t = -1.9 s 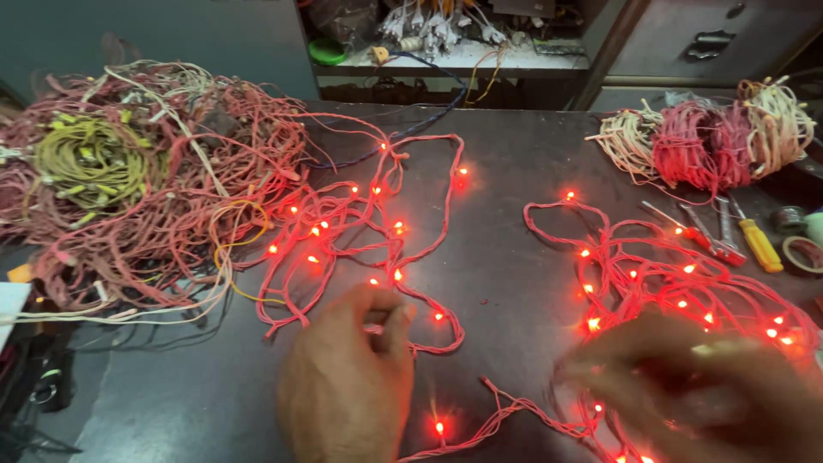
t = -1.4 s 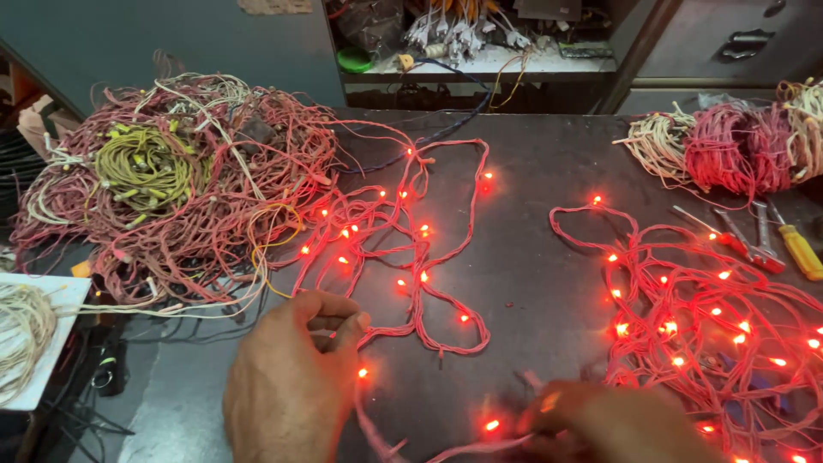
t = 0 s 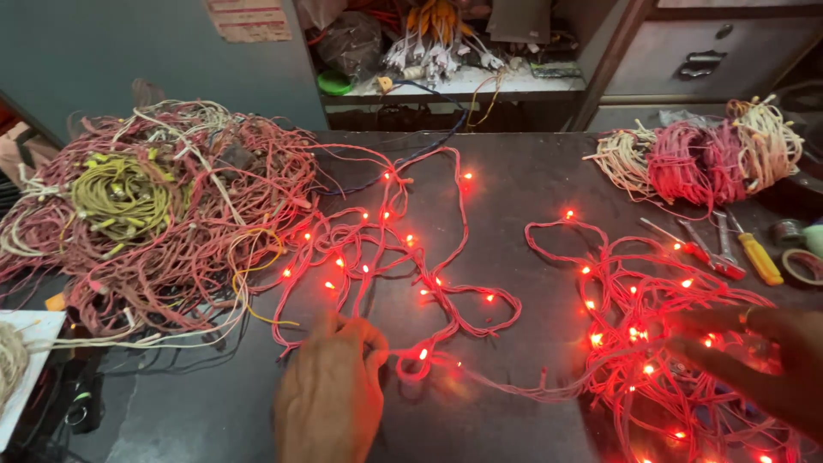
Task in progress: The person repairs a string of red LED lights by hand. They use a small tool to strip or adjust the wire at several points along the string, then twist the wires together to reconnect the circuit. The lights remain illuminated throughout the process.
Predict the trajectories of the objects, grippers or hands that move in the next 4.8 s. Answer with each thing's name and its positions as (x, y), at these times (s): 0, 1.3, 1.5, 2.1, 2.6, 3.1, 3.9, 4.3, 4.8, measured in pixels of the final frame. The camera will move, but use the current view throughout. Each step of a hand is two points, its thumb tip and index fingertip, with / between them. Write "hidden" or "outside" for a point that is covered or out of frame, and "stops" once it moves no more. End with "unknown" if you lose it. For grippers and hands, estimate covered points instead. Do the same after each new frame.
string of lit red LED lights: (476, 376) (551, 355) (570, 367) (541, 283) (505, 268) (510, 312) (513, 344) (514, 391) (525, 400)
small black-tipped hand tool: hidden (654, 382) (649, 385) (785, 369) outside hidden hidden (587, 391) (582, 397)
left hand: (381, 358)/(371, 342) (530, 374)/(528, 362) (572, 383)/(549, 365) (481, 380)/(464, 329) (384, 366)/(346, 347) (478, 330)/(475, 281) (483, 351)/(475, 347) (487, 406)/(479, 406) (510, 413)/(502, 400)
right hand: (676, 349)/(673, 321) (600, 389)/(575, 325) (598, 392)/(575, 352) (680, 351)/(663, 322) (749, 321)/(730, 299) (762, 339)/(742, 317) (565, 370)/(557, 331) (565, 402)/(543, 379) (559, 403)/(552, 383)

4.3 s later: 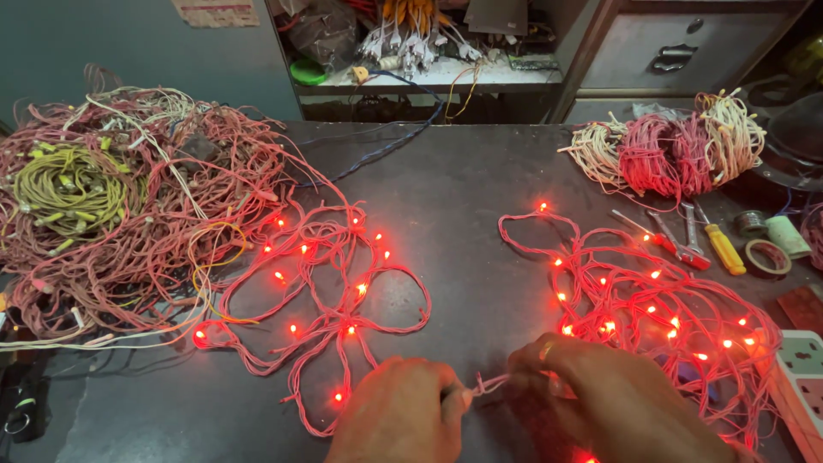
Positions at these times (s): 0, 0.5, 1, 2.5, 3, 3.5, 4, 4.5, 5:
small black-tipped hand tool: (557, 383) (552, 389) (538, 396) (531, 374) (522, 380) (515, 374) (513, 373) stops
left hand: (458, 401)/(451, 401) (480, 407)/(472, 395) (466, 384)/(458, 385) (467, 382)/(450, 370) stops
right hand: (535, 394)/(514, 372) (530, 396)/(524, 376) (509, 408)/(507, 388) (660, 344)/(614, 370) (626, 355)/(586, 382) (622, 360)/(586, 378) (617, 358)/(583, 378) (609, 361)/(575, 378) (608, 362)/(570, 385)

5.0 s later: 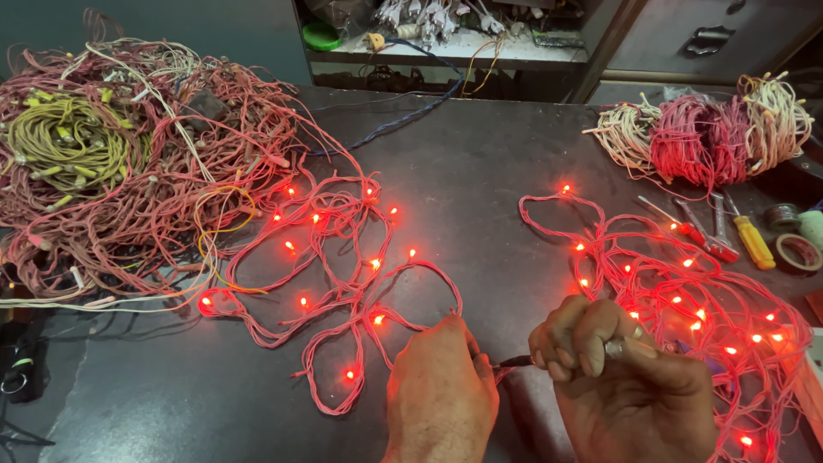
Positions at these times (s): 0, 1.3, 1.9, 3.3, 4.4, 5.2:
string of lit red LED lights: (500, 374) (504, 372) (504, 373) (526, 377) (506, 400) (524, 392)
small black-tipped hand tool: (531, 359) (528, 354) (556, 408) hidden hidden (547, 368)
left hand: (481, 361)/(465, 351) (482, 366)/(465, 351) (484, 366)/(470, 342) (493, 369)/(484, 357) (487, 406)/(481, 355) (478, 397)/(479, 358)
right hand: (644, 351)/(599, 372) (636, 324)/(587, 335) (503, 396)/(516, 390) (555, 378)/(558, 373) (510, 371)/(526, 369) (685, 352)/(629, 363)

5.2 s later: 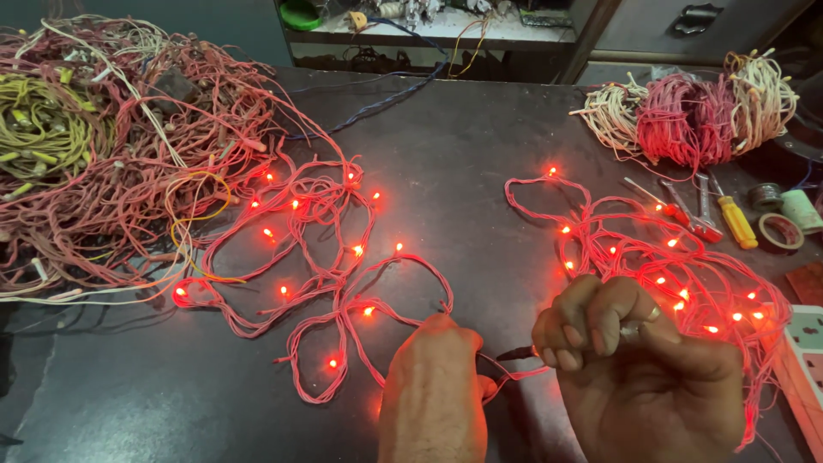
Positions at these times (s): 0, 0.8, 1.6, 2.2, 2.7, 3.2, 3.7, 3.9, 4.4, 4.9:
small black-tipped hand tool: (531, 351) (526, 345) (523, 346) (525, 347) (525, 344) (525, 343) (524, 343) (523, 344) (522, 343) (515, 337)
left hand: (464, 382)/(464, 343) (468, 365)/(467, 338) (467, 354)/(467, 342) stops
right hand: (668, 331)/(612, 344) (654, 332)/(601, 340) (646, 334)/(595, 343) (648, 331)/(596, 341) (648, 329)/(596, 339) (645, 332)/(593, 339) (645, 331)/(594, 341) (643, 330)/(592, 340) (632, 327)/(584, 331) (607, 302)/(567, 316)

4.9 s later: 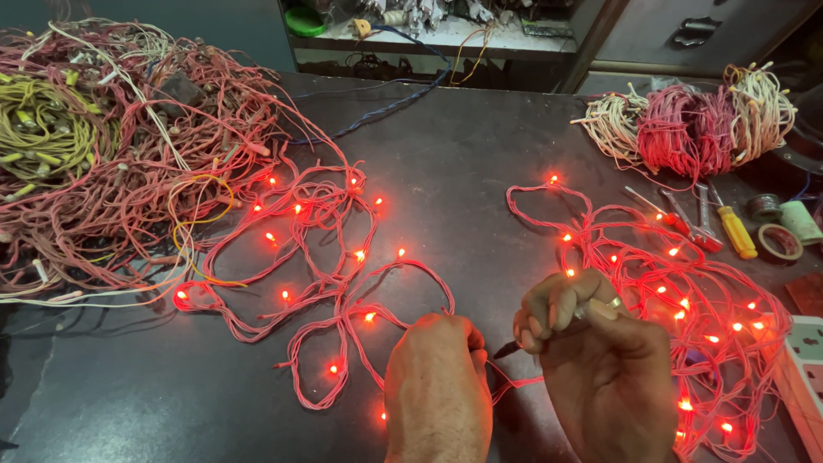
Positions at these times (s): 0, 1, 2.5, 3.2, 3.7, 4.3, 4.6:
right hand: (609, 310)/(570, 325) (633, 315)/(592, 329) (622, 316)/(579, 327) (631, 304)/(589, 322) (633, 309)/(591, 323) stops

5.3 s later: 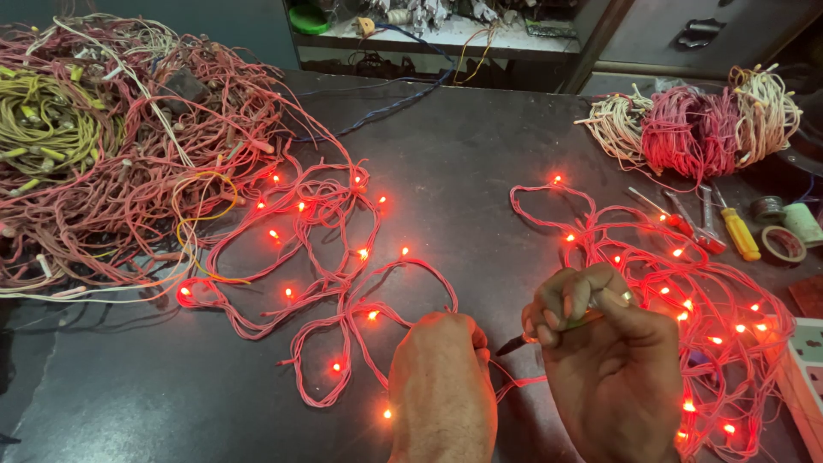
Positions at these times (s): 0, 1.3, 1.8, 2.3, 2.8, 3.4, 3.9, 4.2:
string of lit red LED lights: (513, 382) (515, 382) (514, 382) (508, 381) (480, 369) (473, 328) (476, 297) (482, 297)
small black-tipped hand tool: (526, 340) (528, 340) (571, 350) (621, 363) hidden hidden hidden hidden
left hand: (475, 356)/(474, 343) (469, 356)/(471, 337) (467, 352)/(465, 328) (372, 297)/(354, 282) (335, 301)/(315, 287) (336, 317)/(314, 301) (384, 324)/(368, 274) (378, 331)/(370, 296)
right hand: (623, 299)/(582, 313) (623, 305)/(580, 318) (669, 284)/(659, 309) (708, 315)/(684, 285) (454, 447)/(456, 398) (545, 370)/(537, 348) (711, 276)/(712, 274) (719, 279)/(716, 278)

